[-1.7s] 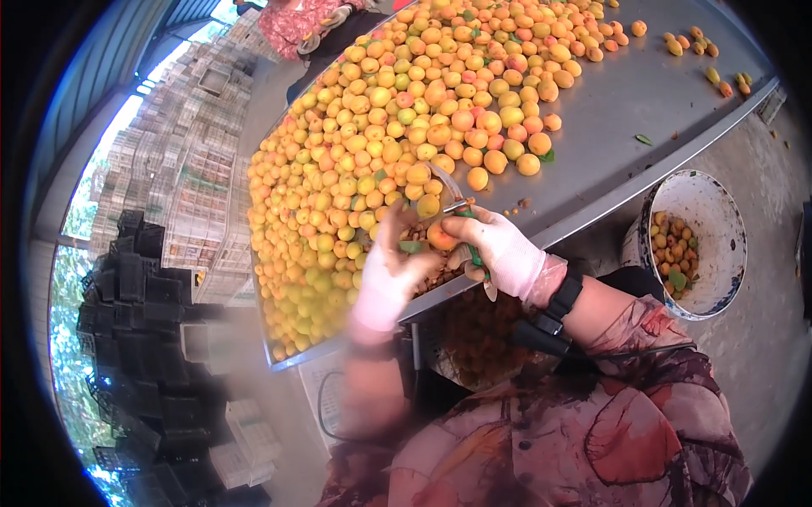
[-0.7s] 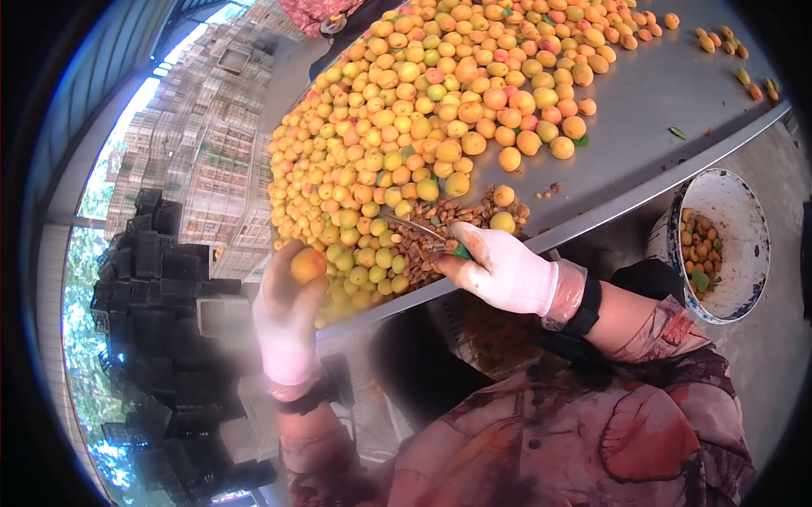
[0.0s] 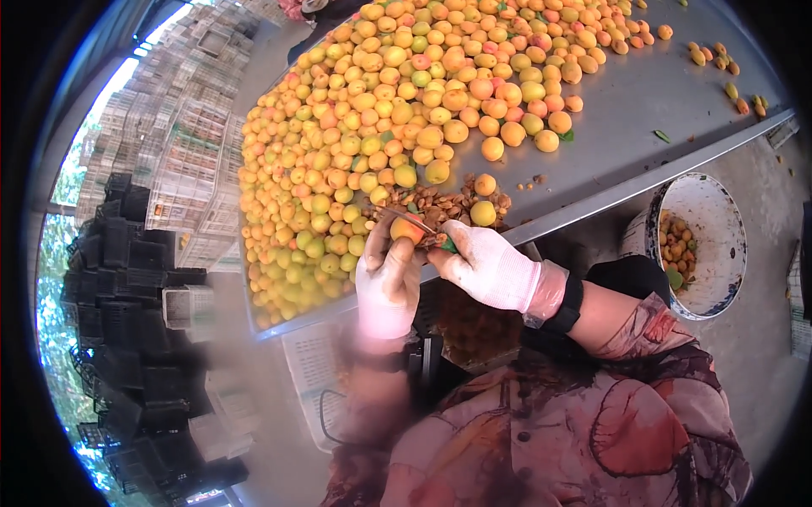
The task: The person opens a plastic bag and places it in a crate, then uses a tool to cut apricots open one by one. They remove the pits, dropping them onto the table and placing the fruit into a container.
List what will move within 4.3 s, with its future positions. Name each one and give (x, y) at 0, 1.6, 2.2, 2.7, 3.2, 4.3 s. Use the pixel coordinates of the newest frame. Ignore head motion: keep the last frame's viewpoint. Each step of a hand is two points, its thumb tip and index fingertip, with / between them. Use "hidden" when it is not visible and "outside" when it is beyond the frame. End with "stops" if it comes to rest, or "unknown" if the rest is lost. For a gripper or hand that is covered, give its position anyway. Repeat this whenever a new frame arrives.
green-handled curved knife: (436, 236) (448, 223) hidden hidden (465, 201) (489, 147)
orange apricot: (407, 229) (371, 196) hidden hidden (444, 215) (448, 247)
left hand: (403, 242)/(405, 211) (392, 218)/(376, 202) (428, 221)/(440, 211) (424, 213)/(450, 208) (436, 220)/(431, 205) (420, 244)/(444, 231)
right hand: (432, 260)/(445, 245) (450, 245)/(467, 230) (423, 233)/(442, 220) (429, 242)/(443, 222) (437, 227)/(457, 198) (473, 152)/(468, 182)

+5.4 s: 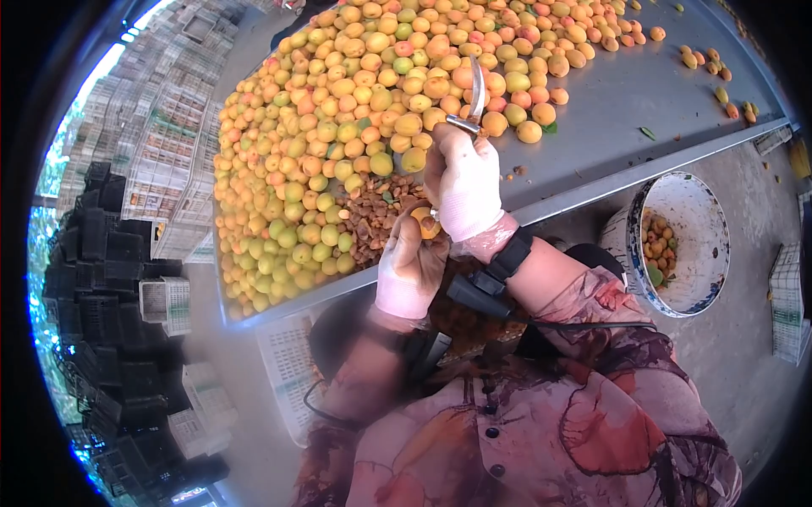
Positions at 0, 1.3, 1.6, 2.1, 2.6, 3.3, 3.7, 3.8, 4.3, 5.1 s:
green-handled curved knife: (464, 125) (458, 128) (473, 129) (396, 168) (404, 175) (498, 98) (486, 114) (477, 115) (425, 173) (412, 176)
orange apricot: (425, 223) (412, 223) (403, 211) (373, 206) (384, 204) hidden hidden hidden hidden hidden
small red-blushed apricot: hidden hidden hidden hidden hidden hidden hidden (468, 132) (403, 196) (394, 202)
left hand: (402, 217)/(421, 200) (389, 216)/(411, 201) (398, 216)/(403, 193) (379, 210)/(375, 190) (389, 213)/(382, 186) (418, 248)/(426, 229) (419, 225)/(428, 208) (408, 215)/(417, 199) (416, 215)/(395, 177) (405, 220)/(388, 185)
right hand: (444, 126)/(443, 152) (433, 132)/(433, 152) (446, 129)/(444, 145) (375, 186)/(383, 184) (394, 200)/(392, 206) (493, 107)/(503, 101) (477, 134)/(490, 124) (467, 141)/(477, 129) (415, 194)/(414, 197) (402, 206)/(398, 193)

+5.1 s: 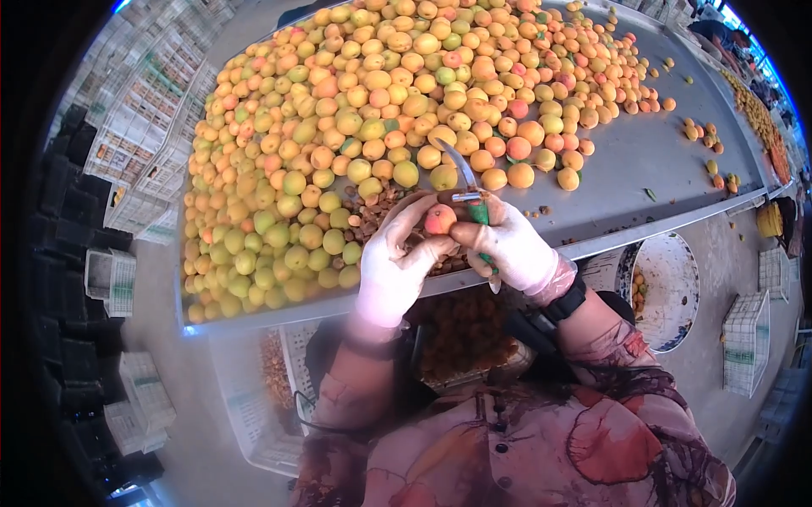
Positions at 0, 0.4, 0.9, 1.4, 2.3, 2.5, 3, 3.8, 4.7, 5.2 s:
green-handled curved knife: (471, 198) (468, 200) (473, 199) (475, 193) (516, 181) (523, 179) (511, 198) (516, 229) (568, 191) (501, 245)
small red-blushed apricot: (439, 221) (436, 223) (441, 233) (432, 231) (484, 196) (496, 187) (485, 214) (488, 233) (498, 217) (490, 223)
left hand: (446, 242)/(430, 200) (450, 248)/(434, 202) (457, 247)/(443, 214) (448, 233)/(447, 220) (518, 222)/(506, 143) (531, 209)/(485, 153) (492, 224)/(479, 195) (503, 248)/(503, 216) (504, 234)/(504, 205) (486, 244)/(498, 232)
right hand: (460, 229)/(444, 212) (458, 232)/(442, 214) (456, 228)/(444, 230) (459, 216)/(447, 224) (502, 196)/(486, 192) (520, 180)/(500, 180) (512, 206)/(487, 208) (517, 258)/(513, 247) (552, 208)/(542, 205) (510, 259)/(518, 242)

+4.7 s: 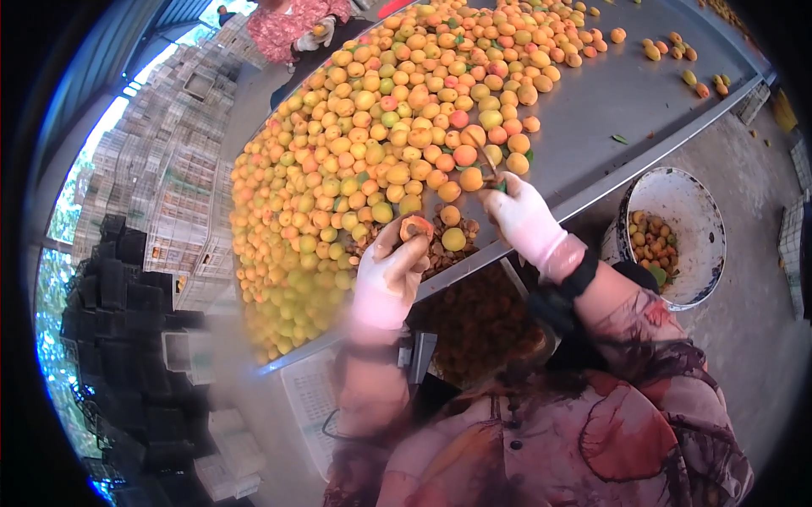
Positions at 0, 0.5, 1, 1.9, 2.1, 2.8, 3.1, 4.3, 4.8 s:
green-handled curved knife: (497, 179) (444, 248) (440, 246) (469, 190) (465, 190) (535, 110) (465, 138) (440, 221) (444, 231)
small red-blushed apricot: (416, 229) (412, 236) (417, 249) (403, 251) (405, 245) hidden hidden hidden hidden
left hand: (420, 242)/(424, 218) (414, 253)/(422, 241) (404, 256)/(413, 252) (402, 254)/(390, 228) (399, 257)/(405, 231) (443, 291)/(440, 274) (439, 275)/(432, 248) (422, 267)/(412, 232) (425, 268)/(415, 239)
right hand: (482, 201)/(481, 201) (456, 258)/(459, 242) (459, 251)/(458, 234) (463, 212)/(466, 201) (462, 211)/(459, 197) (526, 120)/(531, 118) (472, 147)/(472, 137) (430, 272)/(418, 230) (438, 278)/(426, 242)

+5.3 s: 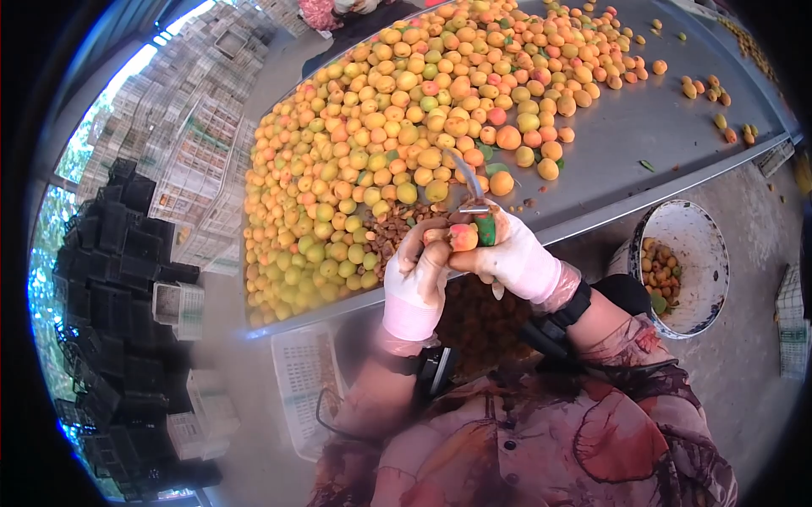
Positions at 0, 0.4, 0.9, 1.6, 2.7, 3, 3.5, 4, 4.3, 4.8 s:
green-handled curved knife: (478, 209) (487, 219) (454, 225) (523, 130) (461, 211) (454, 218) (459, 209) (466, 201) (468, 200) (472, 203)
red and yellow apricot: (459, 237) (416, 249) (446, 267) hidden hidden hidden hidden hidden hidden hidden
pinkish-red apricot: hidden hidden hidden hidden (442, 240) (436, 245) (436, 243) (451, 230) stops
left hand: (438, 240)/(448, 222) (384, 240)/(416, 223) (441, 260)/(454, 254) (461, 299)/(463, 279) (458, 254)/(437, 221) (456, 256)/(435, 236) (443, 254)/(432, 236) (418, 239)/(419, 222) (414, 237)/(422, 229) (416, 235)/(433, 235)
right hand: (456, 262)/(456, 232) (468, 235)/(461, 231) (455, 253)/(458, 235) (525, 147)/(528, 138) (457, 222)/(455, 234) (440, 233)/(445, 242) (453, 224)/(451, 245) (461, 218)/(452, 223) (459, 219)/(453, 217) (451, 221)/(457, 227)

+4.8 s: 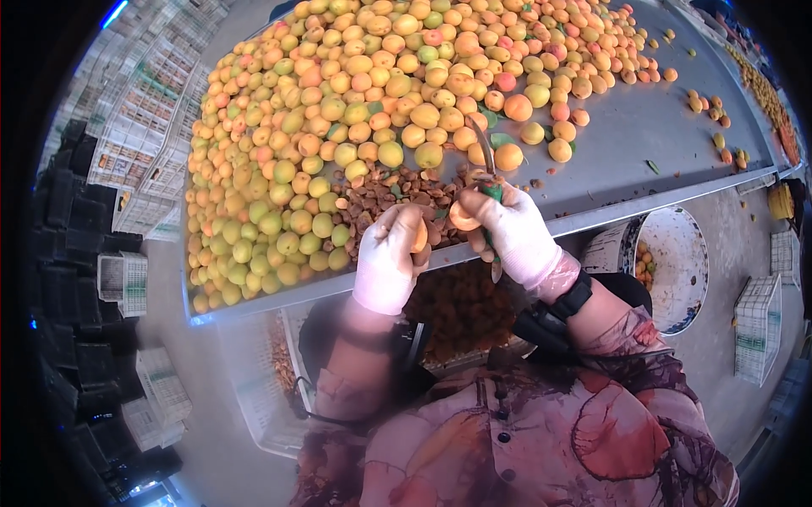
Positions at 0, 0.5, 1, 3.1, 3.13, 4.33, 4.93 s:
green-handled curved knife: (491, 180) (476, 206) (490, 169) (456, 198) (457, 199) (464, 184) (444, 213)
pinkish-red apricot: (463, 215) (463, 239) hidden hidden hidden hidden hidden
left hand: (415, 211)/(431, 212) (435, 275)/(442, 270) (429, 302)/(434, 293) (431, 218)/(427, 184) (431, 217)/(429, 185) (410, 202)/(414, 175) (417, 205)/(411, 175)
right hand: (465, 199)/(466, 206) (464, 246)/(467, 243) (480, 194)/(483, 180) (453, 222)/(453, 217) (452, 222)/(455, 217) (453, 217)/(450, 216) (441, 237)/(456, 225)

